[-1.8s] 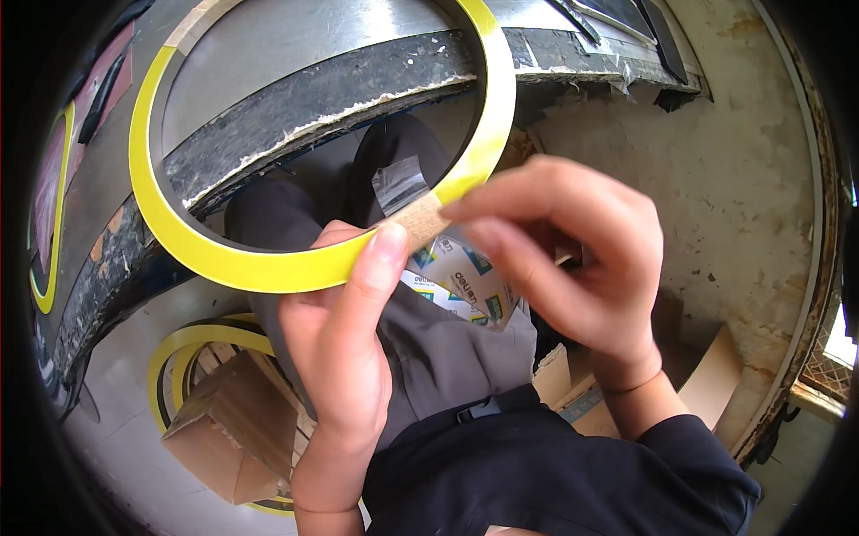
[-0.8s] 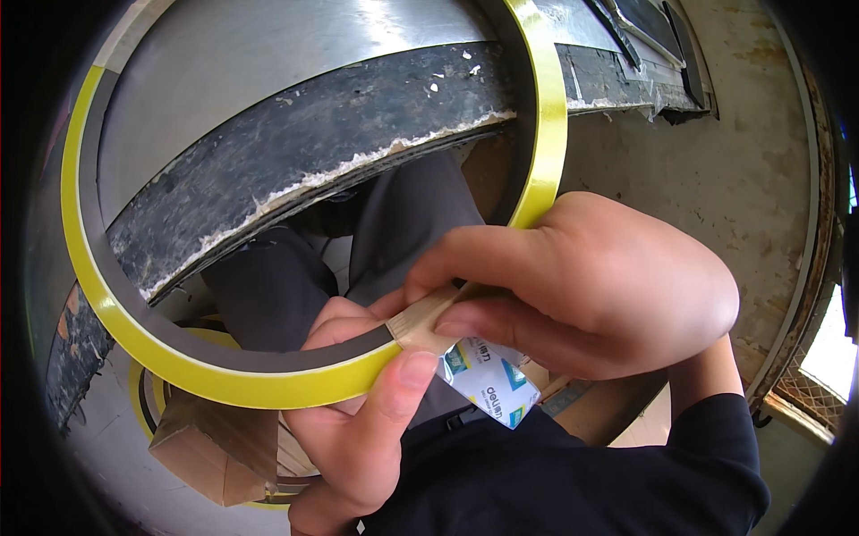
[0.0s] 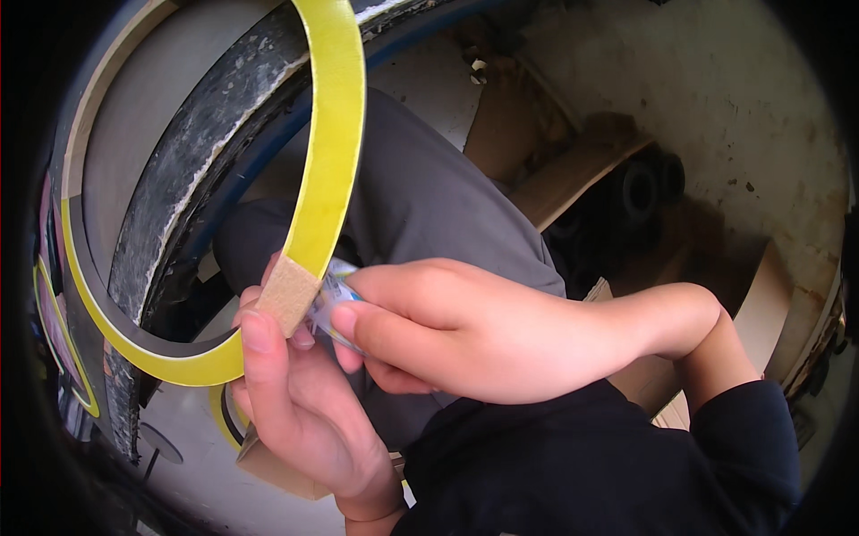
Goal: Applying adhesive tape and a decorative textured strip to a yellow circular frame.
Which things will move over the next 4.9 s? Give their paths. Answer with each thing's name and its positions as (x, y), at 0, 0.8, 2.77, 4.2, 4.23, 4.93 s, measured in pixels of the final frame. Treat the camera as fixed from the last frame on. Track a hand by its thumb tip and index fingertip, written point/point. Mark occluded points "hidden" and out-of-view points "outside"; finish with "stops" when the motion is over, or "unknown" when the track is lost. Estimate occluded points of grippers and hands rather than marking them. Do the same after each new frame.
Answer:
yellow circular frame: (212, 167) (239, 180) (244, 247) (258, 247) stops
clear adhesive tape roll: (336, 303) (292, 244) (309, 240) (540, 466) (538, 463) (433, 427)
left hand: (221, 341)/(254, 268) (249, 343)/(275, 280) (361, 370)/(363, 329) (381, 378)/(355, 321) (374, 384)/(351, 323) (359, 382)/(337, 332)
right hand: (334, 321)/(363, 360) (328, 312)/(297, 259) (448, 264)/(426, 252) outside outside (401, 428)/(431, 480)

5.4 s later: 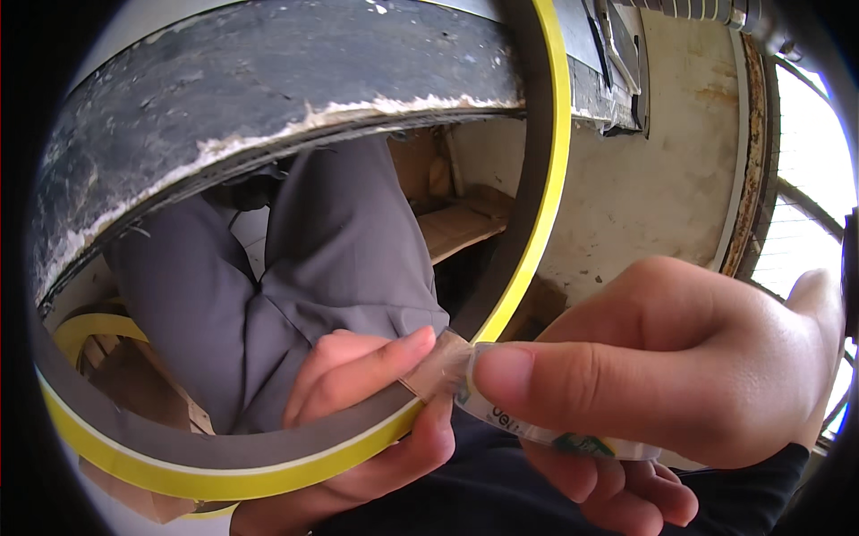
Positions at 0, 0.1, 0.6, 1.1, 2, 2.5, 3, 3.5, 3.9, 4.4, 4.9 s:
yellow circular frame: (298, 214) (290, 213) (354, 225) (371, 224) (215, 34) (249, 4) (237, 2) (227, 10) stops
clear adhesive tape roll: (550, 418) (546, 418) (532, 408) (528, 378) (392, 256) (370, 252) (354, 268) (340, 247) (341, 239) (331, 255) (460, 259)
black-handled knife: (603, 40) (603, 40) (603, 40) (603, 40) (603, 40) (603, 40) (582, 35) (558, 297) (410, 319) (375, 264) (450, 249)
left hand: (437, 393)/(419, 339) (445, 395)/(428, 340) (438, 403)/(424, 348) (426, 394)/(434, 367) (242, 307)/(241, 179) (333, 312)/(264, 163) (340, 248)/(300, 174) (311, 236)/(276, 182) (288, 236)/(269, 188) (276, 254)/(275, 215) (272, 268)/(270, 257)
right hand: (479, 381)/(585, 493) (476, 385)/(585, 497) (524, 425)/(574, 508) (490, 415)/(530, 473) (401, 276)/(393, 229) (601, 81)/(628, 67) (592, 59)/(588, 52) (590, 329)/(575, 310) (468, 342)/(454, 353) (434, 300)/(416, 320) (494, 265)/(466, 269)

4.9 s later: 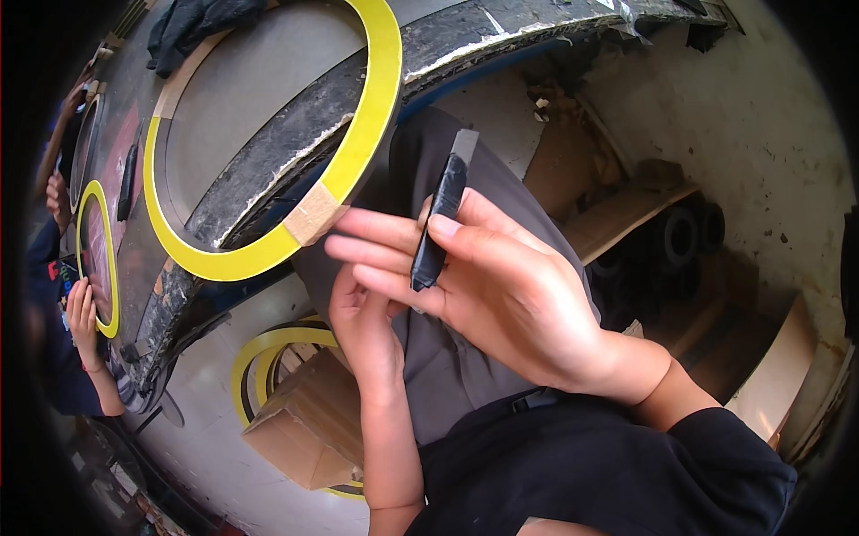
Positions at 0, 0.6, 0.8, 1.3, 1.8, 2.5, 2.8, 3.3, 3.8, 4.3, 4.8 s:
yellow circular frame: (272, 130) (272, 130) (272, 130) (270, 125) (272, 121) (224, 164) (232, 148) (234, 129) (227, 126) (213, 134) (213, 134)
clear adhesive tape roll: (425, 215) (531, 156) outside outside stops
black-handled knife: (443, 210) outside outside outside stops
brown crepe paper roll: hidden outside outside outside outside outside outside outside outside (180, 282) (232, 289)
left hand: (377, 262)/(379, 255) (577, 258)/(630, 215) outside (426, 75)/(378, 67) (343, 204)/(307, 173) (275, 275)/(240, 245) (269, 273)/(244, 248) (261, 276)/(243, 242) (239, 287)/(192, 223) (104, 291)/(223, 139) (180, 381)/(238, 165)
right hand: (442, 210)/(431, 221) (605, 26)/(606, 33) outside outside unknown

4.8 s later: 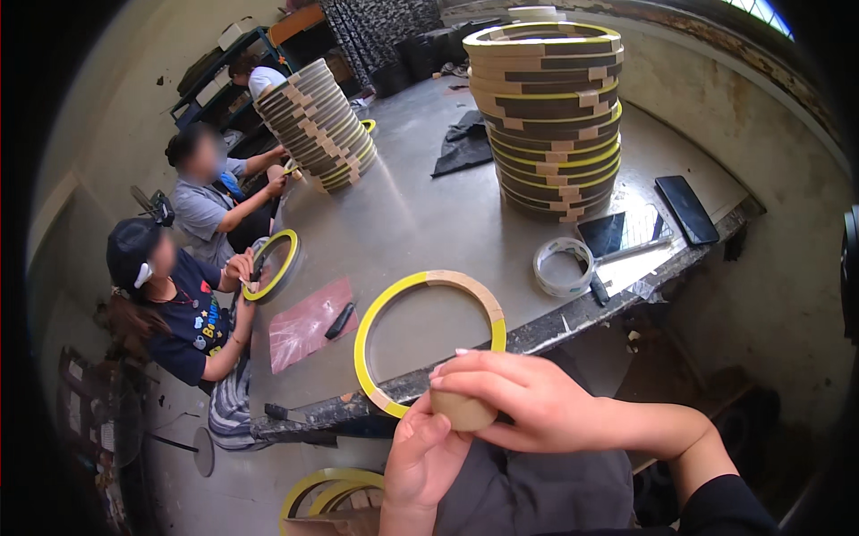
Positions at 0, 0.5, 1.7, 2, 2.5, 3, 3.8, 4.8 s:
yellow circular frame: (429, 346) (429, 346) (434, 348) (446, 354) (453, 357) (454, 359) (456, 356) (444, 363)
brown crepe paper roll: (463, 403) (474, 421) (517, 409) (494, 413) (481, 406) (487, 425) (501, 443) (487, 428)
left hand: (433, 418)/(456, 372) (401, 422)/(423, 398) (467, 408)/(445, 382) (464, 423)/(455, 405) (468, 415)/(460, 397) (472, 408)/(468, 405) (479, 422)/(478, 414) (487, 418)/(478, 417)
right hand: (471, 421)/(441, 381) (490, 427)/(466, 398) (524, 426)/(525, 398) (497, 423)/(495, 401) (476, 429)/(470, 398) (477, 438)/(503, 409) (500, 453)/(498, 433) (484, 425)/(488, 408)

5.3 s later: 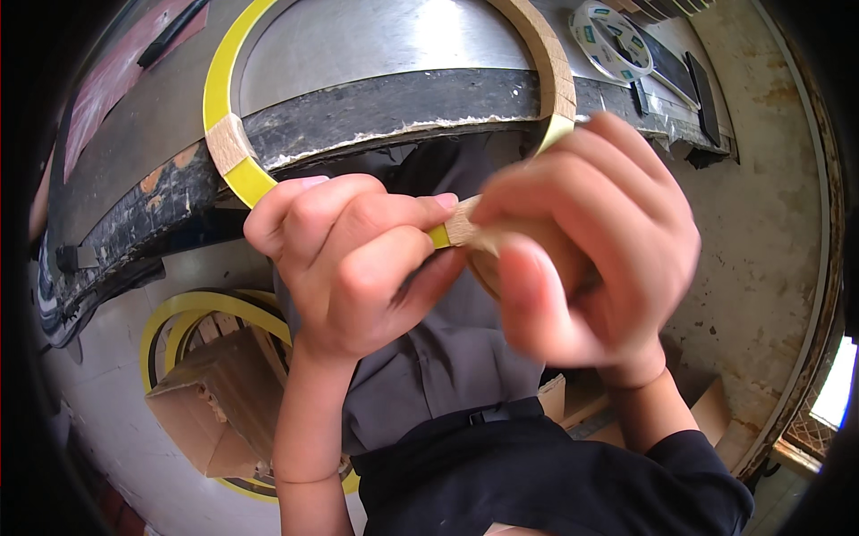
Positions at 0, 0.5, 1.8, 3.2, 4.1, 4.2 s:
brown crepe paper roll: (523, 265) (482, 217) (520, 305) hidden (434, 261) (432, 260)
left hand: (458, 231)/(426, 243) (457, 235)/(424, 239) (431, 245)/(429, 255) (364, 176)/(398, 142) (393, 280)/(413, 206) (384, 278)/(413, 208)
right hand: (493, 250)/(516, 207) (492, 149)/(489, 167) (508, 300)/(515, 223) (394, 84)/(427, 137) (407, 295)/(467, 245) (408, 296)/(462, 249)

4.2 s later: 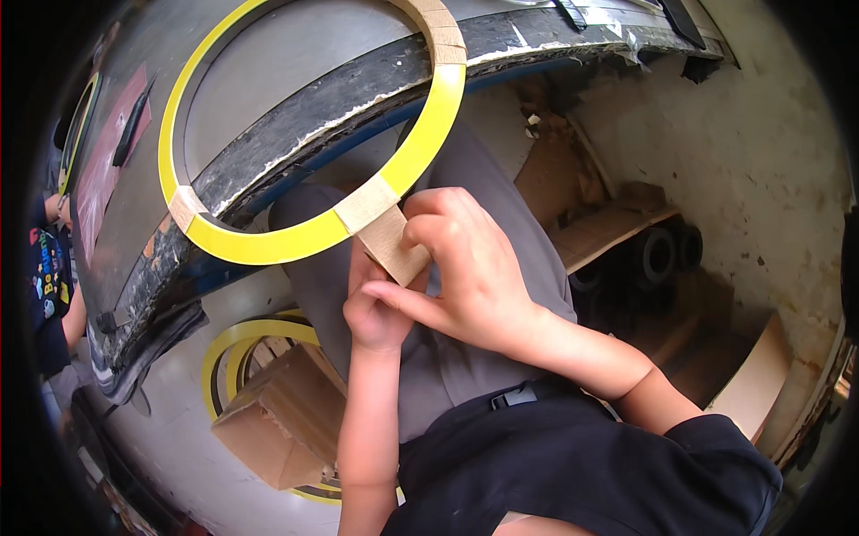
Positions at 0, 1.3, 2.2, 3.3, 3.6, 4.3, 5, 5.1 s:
brown crepe paper roll: (397, 247) (399, 170) hidden (400, 227) (405, 233) (410, 212) (353, 14) outside
left hand: (355, 274)/(382, 201) (328, 261)/(334, 188) (292, 171)/(343, 121) (352, 242)/(338, 188) (339, 232)/(341, 181) (376, 216)/(377, 200) (378, 238)/(371, 225) (393, 223)/(387, 209)
right hand: (380, 286)/(406, 230) (349, 156)/(367, 146) (281, 117)/(345, 125) (381, 251)/(365, 230) (376, 251)/(363, 248) (388, 244)/(391, 253) (344, 51)/(367, 31) outside

